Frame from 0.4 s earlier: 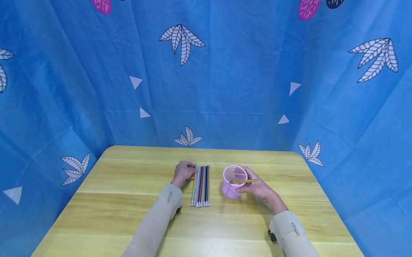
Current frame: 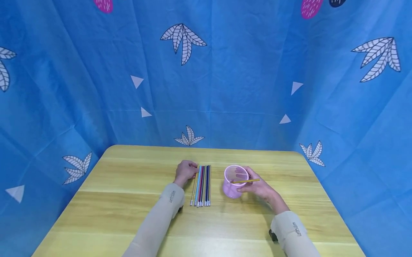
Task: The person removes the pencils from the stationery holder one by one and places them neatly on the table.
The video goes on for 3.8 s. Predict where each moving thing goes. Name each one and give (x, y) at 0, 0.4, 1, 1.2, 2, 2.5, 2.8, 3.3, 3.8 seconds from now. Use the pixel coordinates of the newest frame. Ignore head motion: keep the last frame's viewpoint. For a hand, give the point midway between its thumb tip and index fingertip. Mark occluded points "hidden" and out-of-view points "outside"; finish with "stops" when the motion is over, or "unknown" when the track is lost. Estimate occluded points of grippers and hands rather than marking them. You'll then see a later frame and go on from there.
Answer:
left hand: (200, 168) (200, 168) (200, 168) (200, 167) (223, 175) (232, 180) (233, 180) (232, 177) (232, 175)

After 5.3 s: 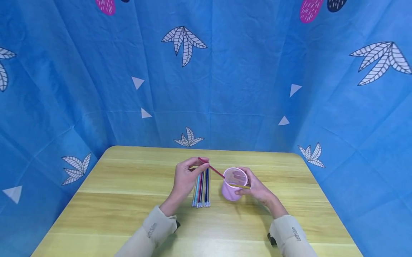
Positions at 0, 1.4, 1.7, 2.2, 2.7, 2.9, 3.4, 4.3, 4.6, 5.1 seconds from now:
red pencil: (214, 169) (180, 176) (178, 178) (177, 185) (178, 183) (179, 183) (181, 182) (188, 184) (189, 184) (192, 184)
left hand: (210, 162) (180, 166) (178, 163) (179, 166) (179, 164) (180, 164) (183, 165) (192, 167) (194, 168) (196, 168)

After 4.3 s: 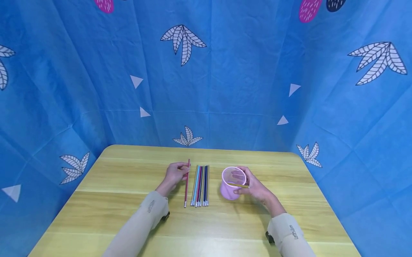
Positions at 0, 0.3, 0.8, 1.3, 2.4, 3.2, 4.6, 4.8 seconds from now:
left hand: (191, 166) (192, 167) (195, 167) (197, 170) (197, 171) (197, 171) (223, 173) (232, 179)

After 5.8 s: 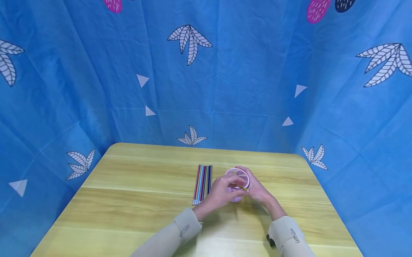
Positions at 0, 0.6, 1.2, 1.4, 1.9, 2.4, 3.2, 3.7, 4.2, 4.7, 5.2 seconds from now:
yellow pencil: (241, 188) (239, 185) (237, 178) (236, 176) (227, 168) (211, 164) (191, 172) (187, 176) (188, 180) (190, 182) (191, 183)
left hand: (247, 187) (243, 181) (237, 171) (235, 167) (226, 159) (209, 152) (194, 154) (190, 156) (192, 159) (194, 162) (196, 164)

